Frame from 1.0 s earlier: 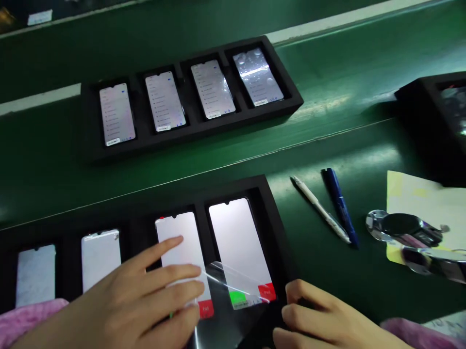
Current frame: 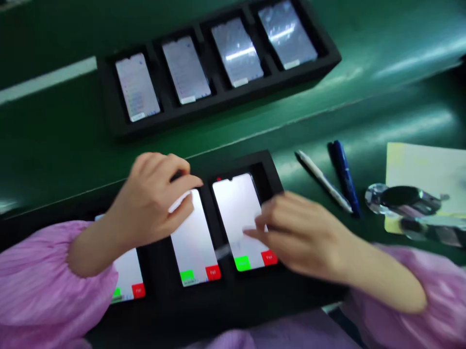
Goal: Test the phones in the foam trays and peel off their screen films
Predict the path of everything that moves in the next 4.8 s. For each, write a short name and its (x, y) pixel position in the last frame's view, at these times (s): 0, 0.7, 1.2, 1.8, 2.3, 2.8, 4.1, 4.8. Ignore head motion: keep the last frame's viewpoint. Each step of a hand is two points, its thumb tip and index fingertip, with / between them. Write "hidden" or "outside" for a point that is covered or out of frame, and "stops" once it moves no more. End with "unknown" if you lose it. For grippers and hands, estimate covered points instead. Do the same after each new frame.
clear screen film: (241, 238) (238, 173) (242, 186) (184, 216) stops
clear screen film: (194, 238) (194, 238) (195, 268) (168, 266) (184, 203) (198, 176) (120, 232) (120, 232)
clear screen film: (125, 267) (125, 267) (125, 267) (125, 267) (125, 267) (125, 267) (111, 281) (124, 227)
left hand: (187, 194)/(199, 189) (171, 184)/(172, 182) (177, 278)/(189, 289) (119, 265)/(137, 271) (120, 214)/(117, 194) (136, 212)/(119, 192) (73, 301)/(94, 301) (73, 225)/(71, 209)
right hand: (256, 231)/(251, 237) (254, 163)/(254, 165) (259, 183)/(259, 183) (218, 302)/(214, 295) (199, 187)/(199, 192) (206, 169)/(221, 170) (154, 296)/(150, 286) (146, 210)/(147, 214)

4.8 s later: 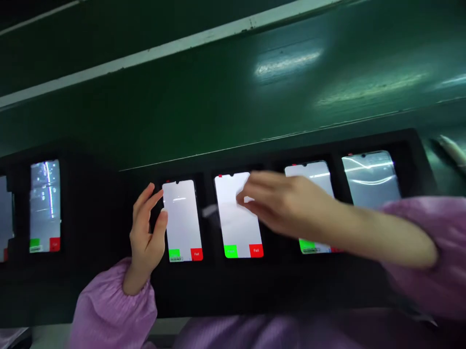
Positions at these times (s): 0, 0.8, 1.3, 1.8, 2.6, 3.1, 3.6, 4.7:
clear screen film: (229, 215) (232, 183) (231, 218) (233, 211) stops
clear screen film: (183, 220) (183, 220) (178, 240) (157, 263) (174, 192) (179, 172) (177, 218) (178, 217)
left hand: (161, 211)/(161, 193) (165, 195)/(167, 187) (172, 263)/(182, 263) (124, 281)/(143, 266) (126, 231)/(133, 219) (137, 235)/(150, 225) (144, 243)/(149, 227) (200, 259)/(197, 246)
right hand: (250, 197)/(245, 203) (251, 172)/(252, 170) (253, 226)/(249, 225) unknown

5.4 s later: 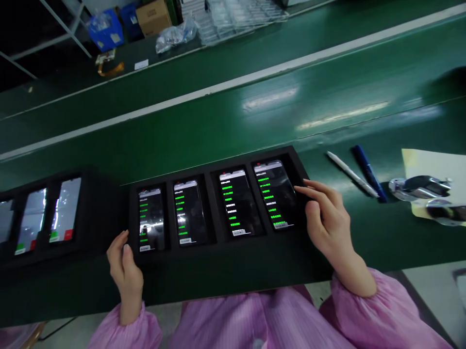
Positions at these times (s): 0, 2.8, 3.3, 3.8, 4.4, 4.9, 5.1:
left hand: (126, 247)/(125, 233) (169, 262)/(167, 241) (140, 261)/(130, 241) (182, 224)/(182, 212) (177, 199)/(177, 190) (132, 235)/(135, 222) (124, 242)/(128, 229)

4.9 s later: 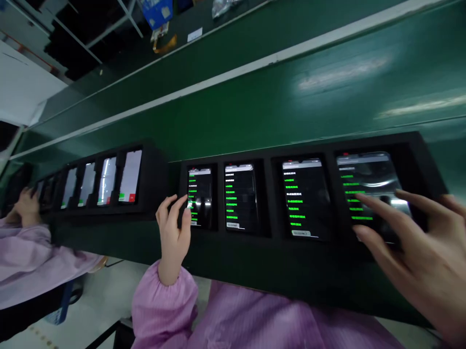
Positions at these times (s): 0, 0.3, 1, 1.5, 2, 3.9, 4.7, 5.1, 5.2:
left hand: (187, 210)/(187, 197) (178, 214)/(179, 203) (188, 215)/(184, 202) (186, 208)/(183, 195) (193, 203)/(185, 189) stops
right hand: (359, 224)/(358, 191) (390, 223)/(385, 200) (342, 215)/(322, 191) (332, 211)/(317, 194) (318, 191)/(308, 175) (331, 259)/(321, 236) (293, 191)/(288, 184) (296, 185)/(288, 178) (298, 191)/(290, 182)

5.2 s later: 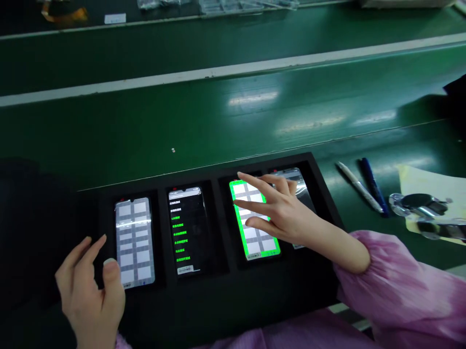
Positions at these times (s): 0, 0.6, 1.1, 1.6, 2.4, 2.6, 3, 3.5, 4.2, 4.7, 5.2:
left hand: (113, 257)/(102, 237) (113, 258)/(99, 236) (113, 259)/(101, 234) (115, 256)/(101, 235) (111, 256)/(104, 234) (112, 256)/(105, 234) (112, 254)/(101, 236) (78, 256)/(95, 236) (102, 212)/(118, 196) stops
right hand: (243, 214)/(234, 201) (275, 264)/(260, 237) (266, 274)/(255, 243) (288, 257)/(274, 234) (272, 230)/(261, 216) (276, 226)/(266, 212) (240, 230)/(237, 211) (274, 196)/(263, 192) (150, 215)/(151, 204) (157, 222)/(162, 208) (163, 248)/(171, 228)

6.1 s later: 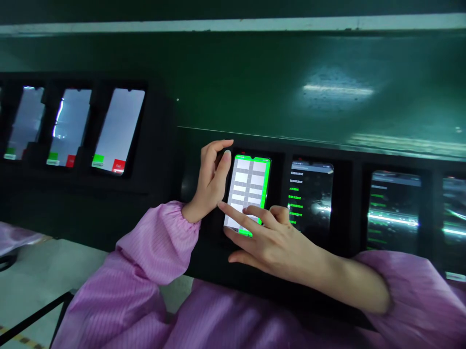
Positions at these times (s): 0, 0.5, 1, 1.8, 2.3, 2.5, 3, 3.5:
left hand: (227, 153)/(233, 144) (213, 147)/(225, 142) (216, 147)/(226, 143) stops
right hand: (227, 252)/(230, 230) (232, 197)/(231, 187) (248, 166)/(245, 161) (234, 244)/(234, 219) (273, 234)/(263, 212) (253, 226)/(249, 206) (264, 214)/(257, 197) (239, 204)/(240, 188)

